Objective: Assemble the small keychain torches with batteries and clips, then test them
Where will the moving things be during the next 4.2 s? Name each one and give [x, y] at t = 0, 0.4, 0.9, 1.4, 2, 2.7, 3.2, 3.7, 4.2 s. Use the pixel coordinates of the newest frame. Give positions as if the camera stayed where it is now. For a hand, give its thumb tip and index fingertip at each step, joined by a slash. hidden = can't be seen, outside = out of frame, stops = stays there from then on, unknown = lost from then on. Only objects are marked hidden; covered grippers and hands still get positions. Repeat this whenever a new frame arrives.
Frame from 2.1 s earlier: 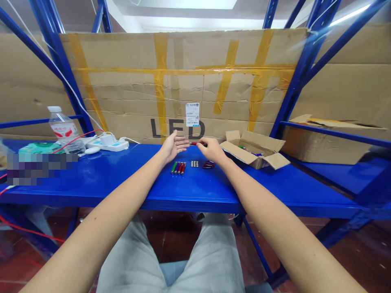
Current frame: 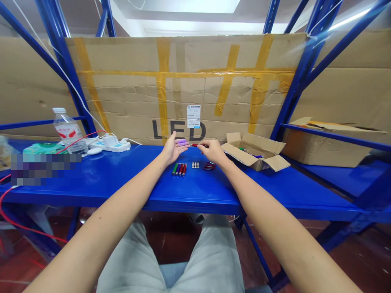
left hand: [174, 130]/[186, 138] [174, 130]/[187, 138] [173, 130]/[186, 138] [173, 131]/[187, 138] [172, 131]/[187, 139] [173, 131]/[187, 139] [172, 131]/[186, 139] [185, 148]/[186, 150] [191, 150]/[192, 149]

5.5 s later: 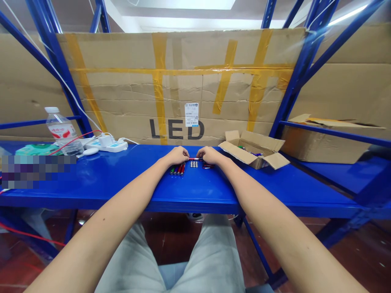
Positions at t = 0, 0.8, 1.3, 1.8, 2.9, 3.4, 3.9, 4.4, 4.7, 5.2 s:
red keychain torch body: [183, 169] [183, 169] [183, 169] [189, 174] [205, 153] [205, 152] [202, 152] [198, 151] [199, 150] [203, 147]
silver button battery: [191, 166] [191, 166] hidden hidden hidden hidden [192, 166] [193, 148] [195, 147] hidden
left hand: [188, 159]/[190, 160] [184, 157]/[184, 158] [182, 161]/[182, 164] [178, 157]/[179, 159] [189, 164]/[199, 169] [189, 168]/[192, 168] [187, 170]/[189, 170] [192, 150]/[193, 150] [191, 151]/[195, 151] [195, 166]/[195, 167]
right hand: [206, 158]/[196, 159] [195, 155]/[193, 157] [185, 165]/[188, 169] [185, 173]/[190, 173] [204, 151]/[206, 151] [203, 150]/[202, 144] [200, 150]/[198, 149] [196, 153]/[194, 154] [198, 151]/[195, 151] [206, 148]/[200, 147]

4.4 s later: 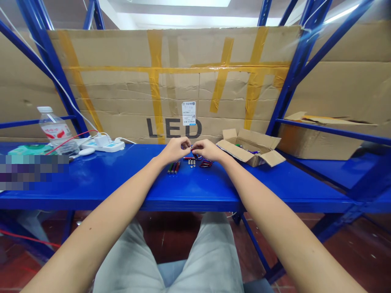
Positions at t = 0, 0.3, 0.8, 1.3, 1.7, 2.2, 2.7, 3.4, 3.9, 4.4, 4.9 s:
silver button battery: [194, 166] [194, 166] [196, 168] [197, 170] [197, 171] [200, 174] [200, 174] [201, 174] [201, 173] [193, 144] [193, 144]
left hand: [189, 149]/[190, 149] [189, 150]/[192, 150] [193, 165]/[193, 166] [192, 169]/[197, 170] [194, 171]/[200, 171] [195, 172]/[199, 172] [198, 176]/[203, 174] [200, 176]/[202, 175] [199, 174]/[201, 175] [191, 146]/[193, 147] [191, 145]/[194, 144]
right hand: [193, 152]/[191, 153] [196, 150]/[192, 150] [203, 147]/[197, 146] [201, 147]/[196, 146] [201, 147]/[196, 146] [200, 147]/[196, 147] [200, 148]/[196, 147] [199, 148]/[196, 148] [199, 148]/[196, 148] [196, 149]/[194, 149] [195, 150]/[193, 148]

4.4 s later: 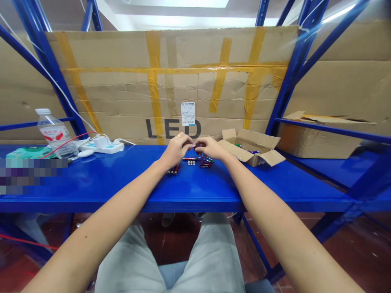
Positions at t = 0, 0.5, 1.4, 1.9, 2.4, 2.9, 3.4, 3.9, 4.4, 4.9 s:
left hand: [191, 146]/[193, 147] [191, 146]/[194, 144] [175, 155]/[176, 156] [187, 145]/[187, 146] [188, 147]/[187, 149] [188, 147]/[187, 149] [189, 148]/[188, 150] [189, 149]/[188, 151] [187, 145]/[188, 146] [190, 146]/[191, 147]
right hand: [196, 150]/[194, 149] [194, 150]/[192, 148] [193, 151]/[191, 150] [192, 149]/[187, 150] [195, 150]/[191, 147] [192, 148]/[191, 151] [194, 149]/[193, 149] [192, 150]/[191, 151] [189, 150]/[187, 148] [191, 142]/[193, 136]

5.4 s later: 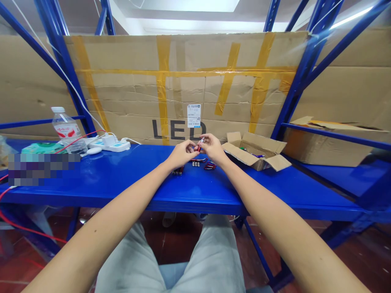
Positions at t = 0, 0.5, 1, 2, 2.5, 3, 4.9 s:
red keychain torch body: [198, 146] [192, 143] [179, 147] [187, 152] [187, 146] [192, 143] [193, 141]
torch end cap with carabiner clip: hidden hidden [208, 166] [202, 144] [198, 145] hidden [201, 141]
left hand: [199, 153]/[196, 149] [191, 141]/[189, 141] [184, 135]/[186, 137] [196, 146]/[193, 149] [191, 139]/[187, 139] [190, 143]/[186, 141] [192, 141]/[187, 140]
right hand: [197, 143]/[200, 137] [198, 142]/[201, 142] [208, 169]/[208, 168] [199, 145]/[198, 141] [198, 148]/[195, 145] unknown

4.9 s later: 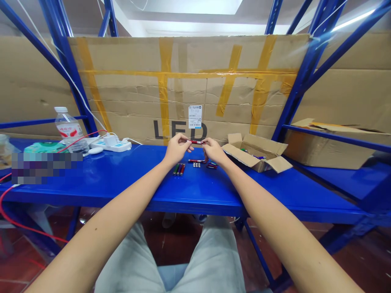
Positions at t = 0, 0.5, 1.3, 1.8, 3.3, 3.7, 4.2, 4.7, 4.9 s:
red keychain torch body: [194, 142] [196, 146] [201, 145] [202, 145] [203, 146] [193, 152] [200, 146] [202, 143] [204, 144]
left hand: [193, 142]/[188, 141] [197, 146]/[194, 143] [173, 128]/[187, 135] stops
right hand: [201, 145]/[200, 143] [197, 147]/[199, 150] [206, 144]/[204, 148] [207, 143]/[207, 148] [207, 145]/[210, 149] [196, 151]/[201, 155] [202, 146]/[202, 151] [204, 142]/[206, 147] [206, 143]/[208, 147]

